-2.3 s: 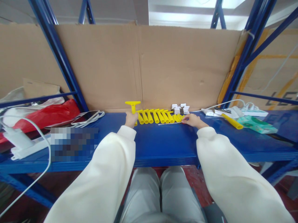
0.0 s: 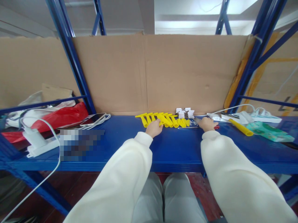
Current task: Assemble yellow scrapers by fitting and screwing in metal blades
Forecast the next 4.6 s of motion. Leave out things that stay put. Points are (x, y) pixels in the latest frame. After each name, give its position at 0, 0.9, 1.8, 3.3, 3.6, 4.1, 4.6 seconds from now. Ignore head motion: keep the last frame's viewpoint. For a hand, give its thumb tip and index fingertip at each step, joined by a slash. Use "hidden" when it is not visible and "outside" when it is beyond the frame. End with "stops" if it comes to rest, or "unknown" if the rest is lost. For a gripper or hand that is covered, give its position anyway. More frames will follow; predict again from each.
left hand: (161, 125)/(160, 123) (162, 125)/(163, 122) (163, 125)/(164, 122) (162, 125)/(164, 121) (163, 125)/(166, 119) (165, 126)/(170, 122) (166, 125)/(171, 122)

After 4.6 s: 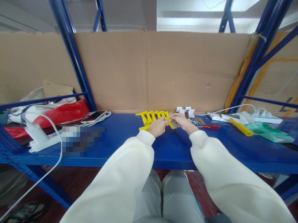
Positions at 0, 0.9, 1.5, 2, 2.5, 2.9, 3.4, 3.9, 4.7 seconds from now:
yellow clamp plate: hidden hidden hidden hidden hidden (188, 121) (190, 115) (184, 118) (172, 121)
left hand: (166, 124)/(171, 120) (164, 123)/(168, 121) (164, 123)/(168, 120) (164, 123)/(168, 120) (164, 123)/(168, 120) (164, 123)/(169, 121) (164, 123)/(169, 120) (165, 123)/(169, 119) (166, 125)/(167, 114)
right hand: (166, 116)/(171, 118) (180, 117)/(182, 117) (188, 120)/(190, 120) (187, 123)/(189, 120) (188, 122)/(187, 120) (189, 121)/(188, 120) (194, 111)/(194, 112) (185, 115)/(183, 114) (167, 119)/(171, 120)

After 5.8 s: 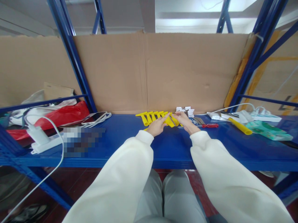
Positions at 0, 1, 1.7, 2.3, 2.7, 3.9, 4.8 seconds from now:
yellow clamp plate: (173, 120) (170, 123) (170, 123) (171, 125) (171, 127) (173, 129) (169, 122)
left hand: (165, 124)/(169, 113) (165, 124)/(169, 121) (165, 124)/(169, 121) (166, 125)/(170, 122) (167, 127)/(170, 124) (169, 128)/(172, 127) (164, 124)/(166, 116)
right hand: (172, 114)/(174, 113) (193, 122)/(193, 122) stops

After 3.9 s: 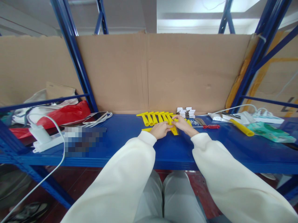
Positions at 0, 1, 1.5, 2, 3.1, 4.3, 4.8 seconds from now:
yellow scraper handle: (160, 129) (158, 125) (158, 125) (155, 123) (157, 130) stops
yellow clamp plate: (174, 129) (170, 122) (170, 120) (160, 108) (164, 116) stops
left hand: (169, 129)/(173, 128) (165, 124)/(167, 117) (164, 124)/(166, 116) (161, 113)/(163, 112) (164, 123)/(163, 121) (165, 123)/(164, 121) (167, 123)/(166, 121)
right hand: (172, 121)/(172, 119) (168, 123)/(170, 122) (171, 118)/(172, 119) (196, 120)/(199, 121) (183, 118)/(181, 119) (177, 119)/(179, 118) (168, 117)/(172, 117)

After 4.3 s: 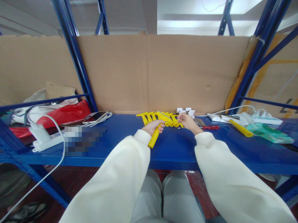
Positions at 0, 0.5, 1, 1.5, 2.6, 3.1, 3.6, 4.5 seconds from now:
red-handled screwdriver: (201, 128) (201, 128) (201, 128) (201, 128) (201, 128) (201, 128) (197, 125) (189, 120)
yellow clamp plate: (164, 116) (164, 116) (165, 116) (166, 115) (160, 114) (157, 114) stops
left hand: (164, 123)/(163, 122) (166, 123)/(165, 121) (167, 123)/(166, 122) (168, 123)/(167, 121) (162, 120)/(161, 119) (161, 120)/(159, 118) (159, 120)/(157, 118) (160, 123)/(159, 120)
right hand: (177, 120)/(178, 118) (168, 118)/(171, 118) (167, 118)/(171, 119) (167, 118)/(169, 120) (194, 121)/(193, 120) unknown

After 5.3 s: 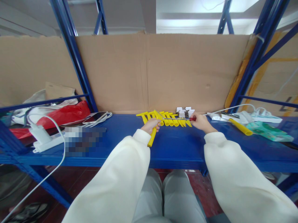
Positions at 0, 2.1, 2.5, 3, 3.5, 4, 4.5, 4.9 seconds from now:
red-handled screwdriver: (189, 119) (188, 117) (188, 118) (187, 118) (184, 119) (180, 120) stops
right hand: (191, 121)/(190, 119) (192, 120)/(190, 117) (191, 120)/(189, 118) (191, 120)/(189, 118) (187, 121)/(185, 120) (183, 121)/(182, 120) stops

